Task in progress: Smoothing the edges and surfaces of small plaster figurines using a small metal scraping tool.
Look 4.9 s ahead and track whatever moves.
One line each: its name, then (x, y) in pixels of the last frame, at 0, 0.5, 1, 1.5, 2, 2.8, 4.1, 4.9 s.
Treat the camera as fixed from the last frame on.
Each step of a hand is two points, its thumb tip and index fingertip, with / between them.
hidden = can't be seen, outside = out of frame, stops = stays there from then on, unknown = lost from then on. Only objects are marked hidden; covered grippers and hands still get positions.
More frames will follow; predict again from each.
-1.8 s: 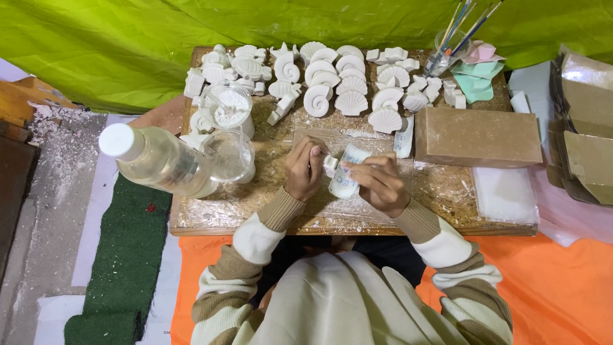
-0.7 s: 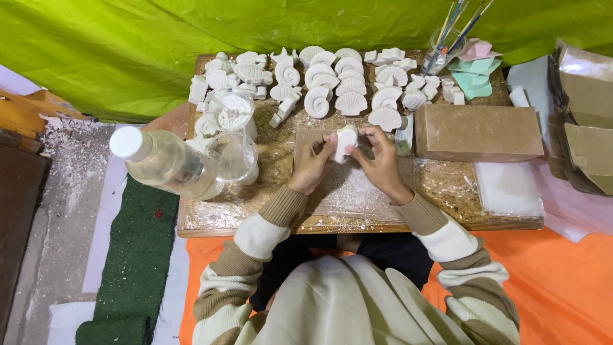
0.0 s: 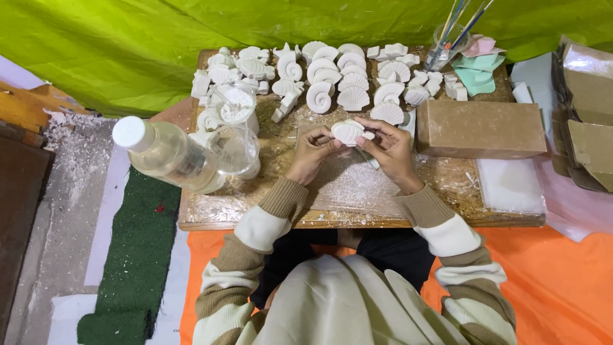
white plaster fish figurine: (350, 133) (359, 134) (347, 133) (358, 139) (360, 136) (423, 78) stops
left hand: (338, 136)/(333, 135) (330, 126)/(338, 118) (335, 130)/(334, 120) (341, 134)/(345, 130) (341, 130)/(341, 133) (318, 123)/(322, 133) stops
right hand: (356, 140)/(358, 118) (366, 135)/(368, 120) (360, 140)/(359, 123) (357, 141)/(358, 123) (363, 140)/(366, 122) (434, 76)/(438, 69) (437, 79)/(444, 64) (437, 84)/(441, 65)

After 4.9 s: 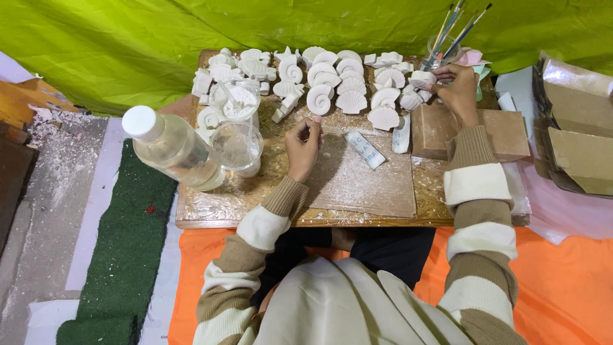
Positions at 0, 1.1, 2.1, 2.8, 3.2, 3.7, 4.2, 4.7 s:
flat pale blue scraping strip: (365, 149) (365, 149) (349, 145) (344, 157) stops
left hand: (319, 120)/(322, 135) (315, 119)/(319, 132) (326, 123)/(322, 137) (312, 139)/(304, 139) (312, 140)/(305, 140) (310, 145)/(301, 137) (309, 140)/(300, 134) (319, 139)/(317, 134)
right hand: (429, 89)/(433, 71) (439, 82)/(441, 66) (347, 150)/(349, 151) (294, 86)/(291, 84) (248, 82)/(245, 76) (255, 76)/(247, 72) (261, 85)/(255, 82) (270, 66)/(269, 63)

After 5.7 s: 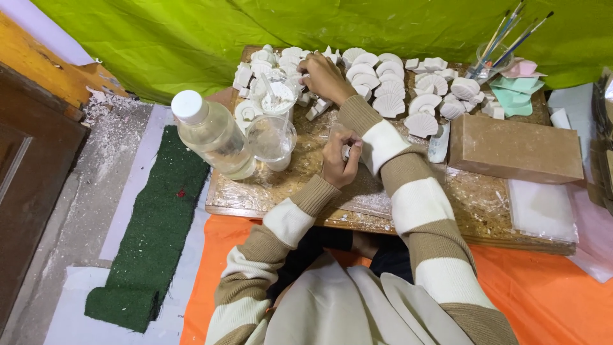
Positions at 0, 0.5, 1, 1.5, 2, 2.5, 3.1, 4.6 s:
flat pale blue scraping strip: (388, 162) (388, 162) (388, 162) (388, 162) (383, 154) (401, 116) (411, 121) (390, 157)
white ridged plaster figurine: (302, 77) (300, 76) (361, 80) (369, 123) (364, 118) (366, 128) (364, 132) (375, 138)
left hand: (358, 141)/(357, 137) (357, 141)/(356, 136) (349, 116)/(339, 98) (353, 116)/(356, 110) (355, 123)/(357, 112) (368, 132)/(360, 120) (370, 139)/(366, 124) (372, 143)/(374, 127)
right hand: (301, 80)/(299, 70) (303, 83)/(299, 72) (371, 83)/(371, 70) (401, 122)/(400, 115) (368, 159)/(368, 154) (398, 127)/(398, 123) (408, 125)/(409, 114) (384, 137)/(384, 129)

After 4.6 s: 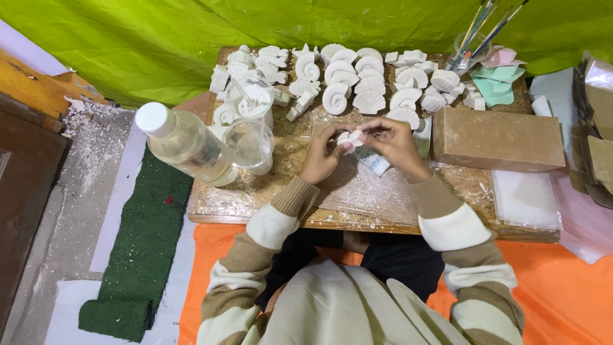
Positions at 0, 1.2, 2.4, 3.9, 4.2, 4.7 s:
white ridged plaster figurine: (351, 140) (310, 123) (329, 126) (313, 125) (304, 129) (304, 129)
white plaster sea-creature figurine: (303, 88) (299, 82) (349, 101) (376, 131) (358, 140) (339, 130)
left hand: (350, 144)/(351, 128) (316, 126)/(306, 113) (328, 132)/(327, 119) (312, 131)/(307, 118) (349, 137)/(353, 125) (336, 129)/(337, 121)
right hand: (361, 137)/(360, 129) (297, 85)/(297, 75) (358, 104)/(341, 90) (384, 117)/(358, 128) (368, 139)/(356, 124) (359, 158)/(362, 153)

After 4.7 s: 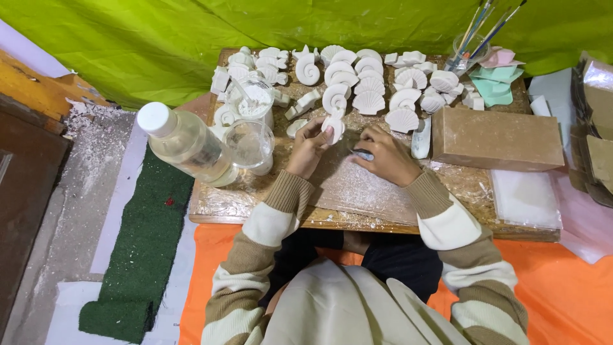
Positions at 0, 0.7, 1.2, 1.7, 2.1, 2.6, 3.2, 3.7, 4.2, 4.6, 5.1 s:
flat pale blue scraping strip: (364, 153) (361, 132) (360, 134) (368, 131) (369, 133) (373, 129) (377, 132) (372, 140) (375, 133) stops
white plaster sea-creature figurine: (333, 127) (339, 135) (341, 137) (343, 138) (343, 140) (343, 142) stops
left hand: (330, 126)/(332, 118) (334, 126)/(339, 118) (335, 130)/(338, 119) (337, 131)/(340, 120) (336, 131)/(340, 121) (335, 133)/(341, 123) (336, 135)/(343, 125) (336, 137)/(340, 124) (343, 141)/(346, 125) (346, 147)/(347, 127) (346, 149)/(348, 129)
right hand: (354, 155)/(358, 150) (367, 135)/(363, 139) (363, 143)/(357, 149) (368, 143)/(356, 150) (363, 156)/(349, 159) (372, 148)/(358, 154) (371, 157)/(359, 158) (365, 167)/(354, 168) (372, 147)/(360, 157) (378, 141)/(366, 150) (373, 147)/(363, 156)

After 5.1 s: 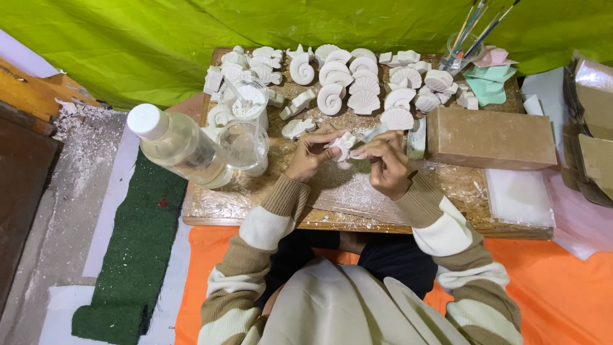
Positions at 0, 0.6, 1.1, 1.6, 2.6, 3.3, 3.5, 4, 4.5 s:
left hand: (344, 150)/(346, 130) (344, 150)/(347, 131) (344, 150)/(347, 131) (344, 150)/(347, 132) (344, 150)/(347, 132) (344, 148)/(347, 131) (343, 147)/(346, 131) (332, 136)/(339, 125) (348, 152)/(342, 138)
right hand: (370, 148)/(360, 157) (372, 145)/(362, 156) (371, 148)/(360, 159) (372, 143)/(362, 154) (374, 141)/(364, 152) (370, 144)/(361, 154) (377, 134)/(368, 141) (372, 135)/(373, 131) (372, 139)/(367, 148)

